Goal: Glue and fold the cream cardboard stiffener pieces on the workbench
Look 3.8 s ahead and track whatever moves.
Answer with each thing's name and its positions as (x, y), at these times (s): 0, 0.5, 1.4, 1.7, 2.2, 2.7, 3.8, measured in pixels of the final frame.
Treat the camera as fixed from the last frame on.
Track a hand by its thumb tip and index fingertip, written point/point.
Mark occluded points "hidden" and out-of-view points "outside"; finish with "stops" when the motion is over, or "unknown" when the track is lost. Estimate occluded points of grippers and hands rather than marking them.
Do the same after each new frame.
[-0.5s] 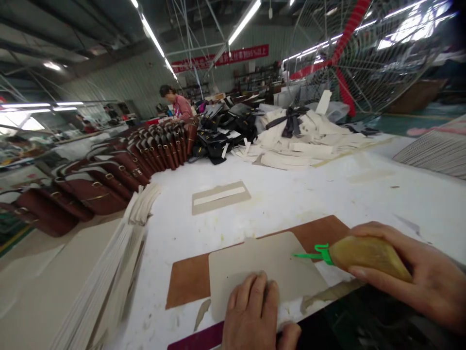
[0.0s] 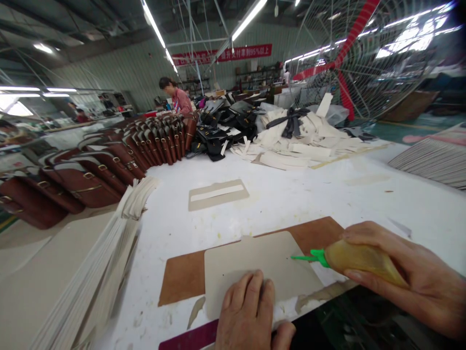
glue squeeze bottle with green nozzle: (356, 260) (355, 264) (351, 257) (349, 264) (301, 260) (268, 268) (259, 270)
cream cardboard stiffener with tab: (258, 270) (259, 271) (258, 271) (259, 271) (256, 275) (248, 277) (245, 280)
left hand: (287, 322)/(271, 283) (288, 322)/(271, 284) (288, 324)/(272, 284) (287, 324)/(272, 284) (257, 326)/(254, 302) (227, 312)/(230, 298) (225, 312)/(231, 302)
right hand: (346, 268)/(341, 244) (353, 274)/(337, 260) (346, 268)/(333, 256) (347, 272)/(333, 259) (298, 272)/(293, 246) (266, 276)/(260, 258) (260, 276)/(246, 267)

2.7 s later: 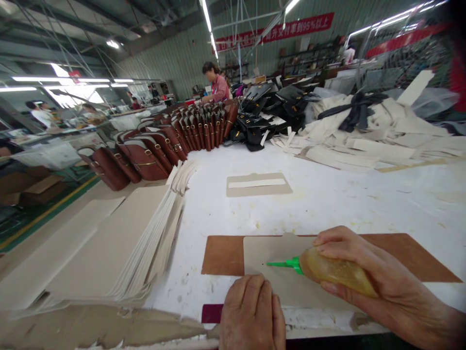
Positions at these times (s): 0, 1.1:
right hand: (325, 277)/(319, 256) (319, 275)/(305, 261)

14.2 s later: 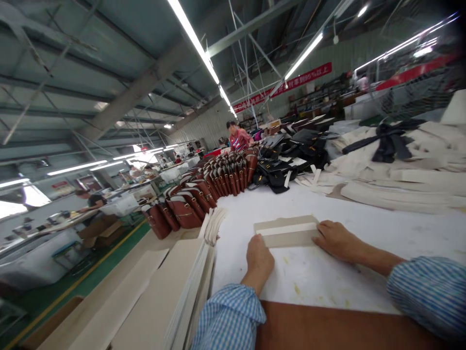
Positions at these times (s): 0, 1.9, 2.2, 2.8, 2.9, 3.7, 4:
cream cardboard stiffener with tab: (162, 297) (96, 262) (167, 291) outside outside outside outside
left hand: (264, 248)/(263, 237) (63, 287)/(84, 279) (129, 293)/(144, 282) outside/(265, 323) outside/(258, 330) outside/(280, 333) outside/(282, 335)

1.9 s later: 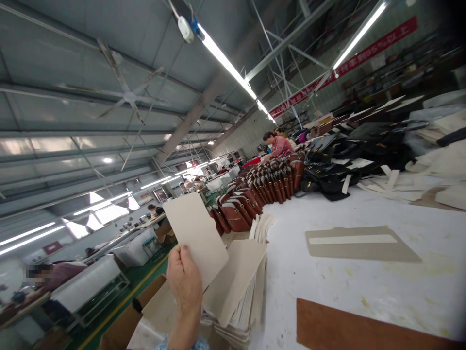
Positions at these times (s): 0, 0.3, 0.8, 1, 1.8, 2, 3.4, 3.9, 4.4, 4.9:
cream cardboard stiffener with tab: (197, 236) (239, 261) outside outside outside outside outside outside outside outside
left hand: (184, 247)/(189, 246) (217, 257)/(221, 255) (350, 337)/(322, 314) (336, 330)/(315, 317) outside/(342, 333) outside/(345, 337) outside unknown

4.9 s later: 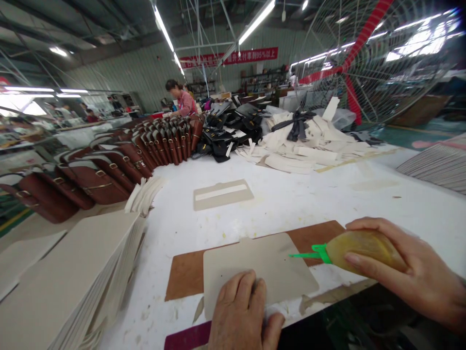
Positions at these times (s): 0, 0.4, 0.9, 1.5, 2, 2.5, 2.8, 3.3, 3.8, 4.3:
glue squeeze bottle with green nozzle: (358, 251) (350, 250) (344, 253) (341, 254) (338, 254) (333, 246) (337, 251) (287, 253) (260, 260) (246, 266)
cream cardboard stiffener with tab: (257, 270) (258, 270) (259, 271) (258, 271) (258, 271) (257, 271) (258, 271) (257, 278) (246, 280) (245, 281)
left hand: (272, 314)/(263, 283) (273, 315)/(264, 283) (274, 315)/(264, 283) (275, 314)/(265, 284) (275, 311)/(265, 283) (275, 313)/(265, 284) (275, 313)/(264, 285) (228, 316)/(232, 303) (220, 314)/(223, 302) (218, 314)/(224, 304)
right hand: (343, 251)/(347, 232) (334, 250)/(339, 234) (329, 255)/(332, 241) (325, 255)/(329, 248) (321, 257)/(323, 250) (317, 250)/(319, 244) (322, 257)/(325, 249) (281, 250)/(284, 240) (252, 261)/(256, 254) (238, 269)/(239, 262)

